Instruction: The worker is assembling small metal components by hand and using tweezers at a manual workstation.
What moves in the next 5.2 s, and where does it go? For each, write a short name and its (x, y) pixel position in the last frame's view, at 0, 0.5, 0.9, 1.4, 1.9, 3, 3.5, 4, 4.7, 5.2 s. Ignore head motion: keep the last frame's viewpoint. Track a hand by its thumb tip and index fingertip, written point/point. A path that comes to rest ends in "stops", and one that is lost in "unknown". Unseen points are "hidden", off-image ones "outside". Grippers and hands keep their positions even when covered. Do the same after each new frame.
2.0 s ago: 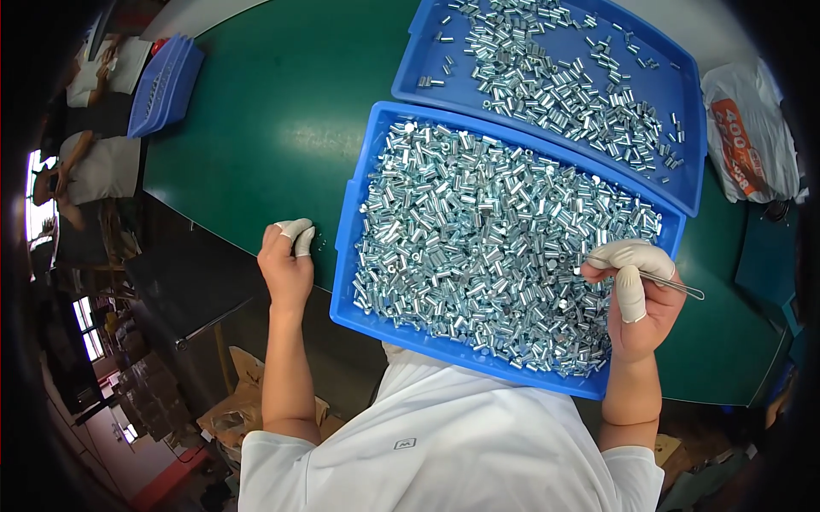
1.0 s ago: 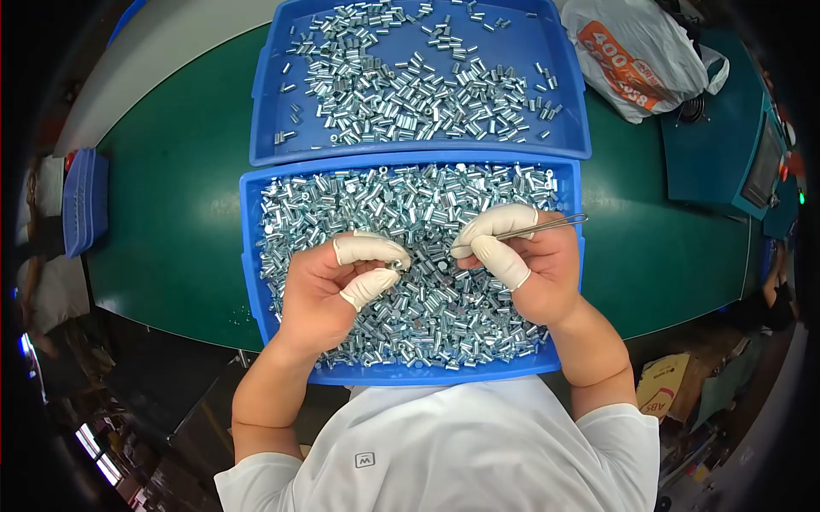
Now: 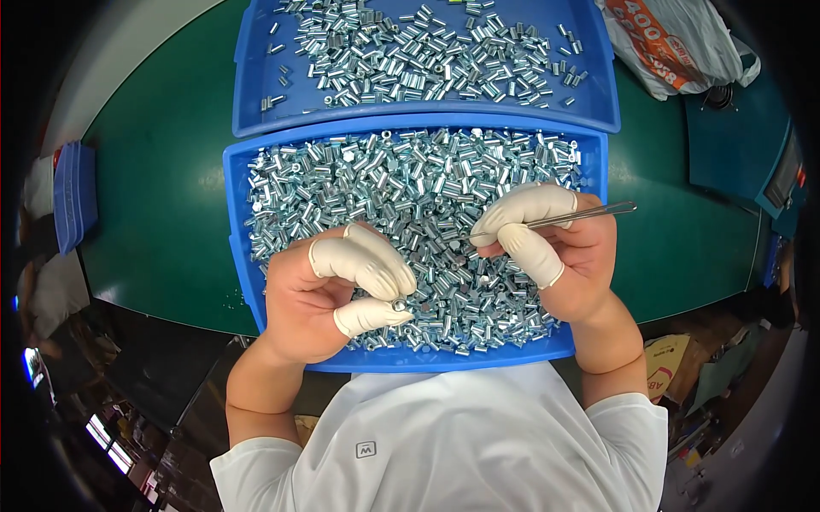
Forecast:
thin metal tweezers: (559, 219) (559, 219) (557, 206) (647, 201) (601, 193) hidden hidden hidden hidden hidden
small silver threaded standoff: (400, 305) (404, 307) (386, 250) hidden hidden hidden hidden hidden hidden hidden
left hand: (408, 321)/(384, 297) (411, 326)/(388, 300) (392, 273)/(394, 237) (314, 82)/(320, 66) (364, 186)/(366, 162) (426, 235)/(442, 231) (426, 244)/(433, 226) (422, 243)/(429, 227) (415, 236)/(425, 221) (423, 244)/(429, 228)
right hand: (503, 233)/(491, 230) (503, 231)/(491, 225) (507, 219)/(492, 221) (618, 217)/(617, 192) (601, 219)/(609, 212) (500, 223)/(481, 213) (484, 214)/(463, 204) (494, 224)/(470, 214) (488, 226)/(469, 206) (456, 245)/(450, 227)

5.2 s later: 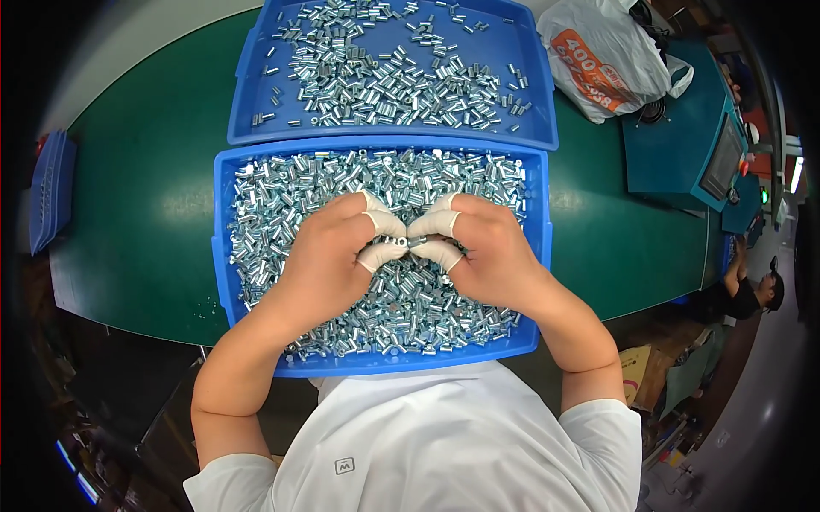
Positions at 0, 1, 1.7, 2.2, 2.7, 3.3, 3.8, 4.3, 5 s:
bunch of silver threaded standoffs: (402, 242) (410, 257) (414, 260) (416, 264) (420, 275) (425, 296) stops
left hand: (391, 248)/(397, 232) (405, 271)/(405, 251) (409, 273)/(413, 252) (404, 278)/(405, 258) (412, 291)/(410, 271) (414, 308)/(417, 288) stops
right hand: (420, 248)/(416, 231) (421, 262)/(416, 246) (420, 269)/(416, 254) (421, 275)/(419, 259) (425, 282)/(422, 267) (425, 301)/(430, 285) (433, 302)/(430, 283) (436, 303)/(430, 284) (430, 307)/(432, 287)

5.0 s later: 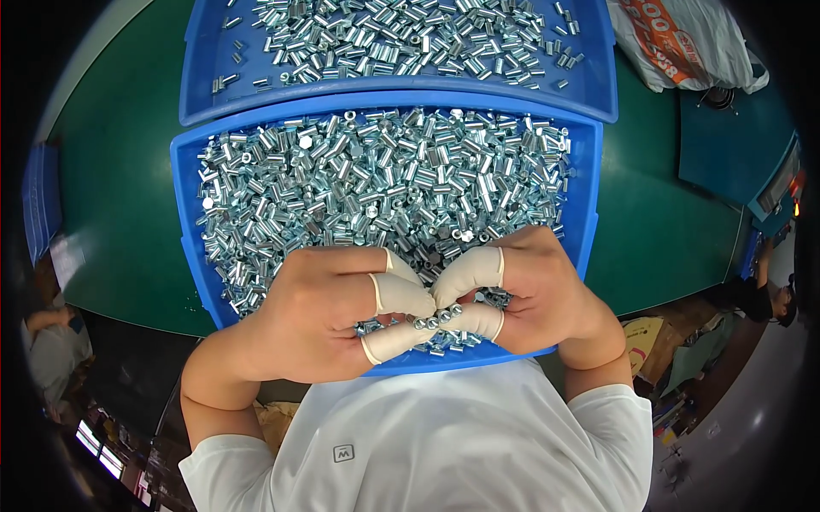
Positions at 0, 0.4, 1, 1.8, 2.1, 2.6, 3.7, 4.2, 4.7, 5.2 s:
bunch of silver threaded standoffs: (438, 317) (437, 323) (437, 323) (438, 320) (439, 321) (441, 321) (439, 309) (438, 301) (438, 297) (437, 293)
left hand: (421, 330)/(426, 308) (420, 331)/(425, 314) (422, 333)/(422, 310) (425, 334)/(428, 310) (422, 329)/(425, 309) (423, 329)/(427, 309) (426, 324)/(428, 301) (429, 324)/(425, 297) (427, 318)/(427, 293) (425, 314)/(427, 288)
right hand: (438, 326)/(442, 301) (446, 324)/(439, 303) (443, 324)/(439, 303) (443, 325)/(443, 302) (436, 330)/(444, 302) (445, 321)/(444, 301) (440, 320)/(446, 296) (448, 307)/(445, 289) (448, 305)/(443, 286) (442, 310)/(442, 285)

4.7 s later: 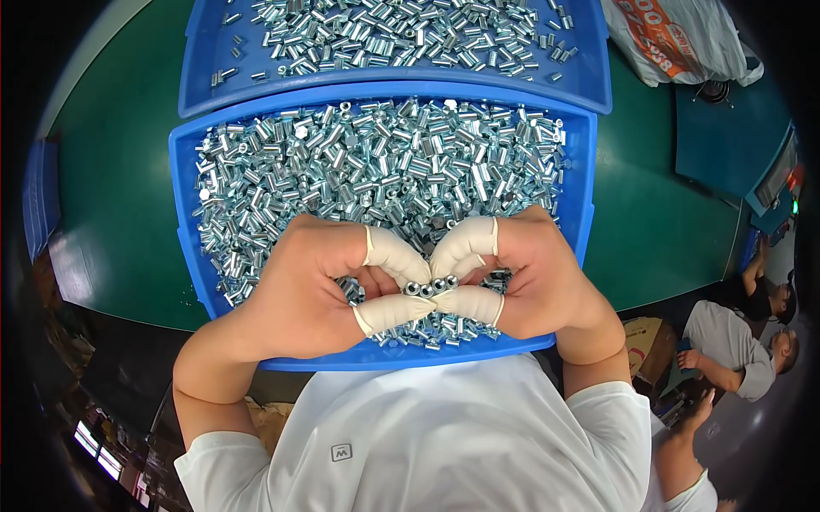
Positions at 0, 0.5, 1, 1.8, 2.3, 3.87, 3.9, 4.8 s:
left hand: (421, 308)/(421, 282) (419, 304)/(421, 277) (417, 302)/(421, 273) (417, 301)/(418, 276) (414, 290)/(419, 269) (276, 160)/(280, 137) (277, 159)/(280, 137) (270, 159)/(279, 135)
right hand: (442, 295)/(437, 274) (436, 300)/(436, 274) (436, 291)/(438, 271) (437, 284)/(441, 270) (439, 274)/(437, 259) (433, 181)/(420, 159) (424, 179)/(411, 157) (384, 152)/(367, 144)

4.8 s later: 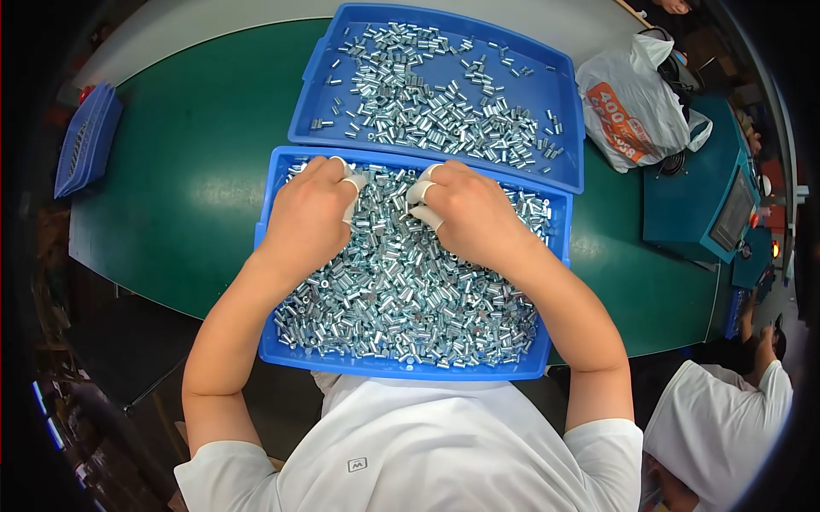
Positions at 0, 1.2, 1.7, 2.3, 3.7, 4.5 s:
bunch of silver threaded standoffs: hidden (348, 201) (345, 205) (356, 219) (432, 266) (437, 273)
left hand: (344, 197)/(356, 181) (349, 207)/(349, 192) (353, 218)/(352, 200) (360, 227)/(360, 213) (428, 277)/(433, 261) (426, 282)/(434, 262)
right hand: (427, 211)/(417, 203) (423, 198)/(411, 190) (421, 212)/(406, 205) (419, 216)/(415, 215) (443, 276)/(432, 258) (443, 285)/(435, 263)

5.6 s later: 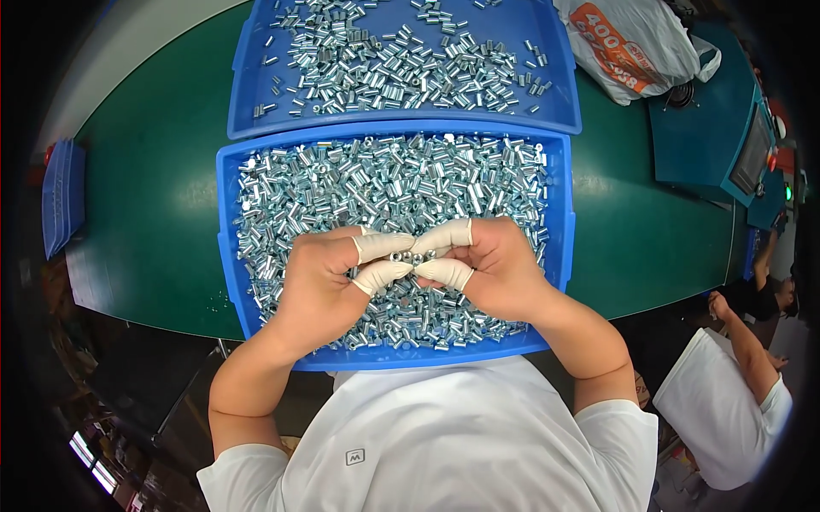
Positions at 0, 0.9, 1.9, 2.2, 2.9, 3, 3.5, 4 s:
bunch of silver threaded standoffs: (411, 257) (422, 273) (424, 288) (424, 297) (429, 306) stops
left hand: (400, 271)/(405, 246) (410, 287)/(415, 261) (412, 301)/(417, 276) (414, 309)/(417, 285) stops
right hand: (422, 269)/(409, 254) (427, 278)/(419, 263) (430, 291)/(424, 278) (431, 300)/(423, 285) (434, 308)/(429, 291) stops

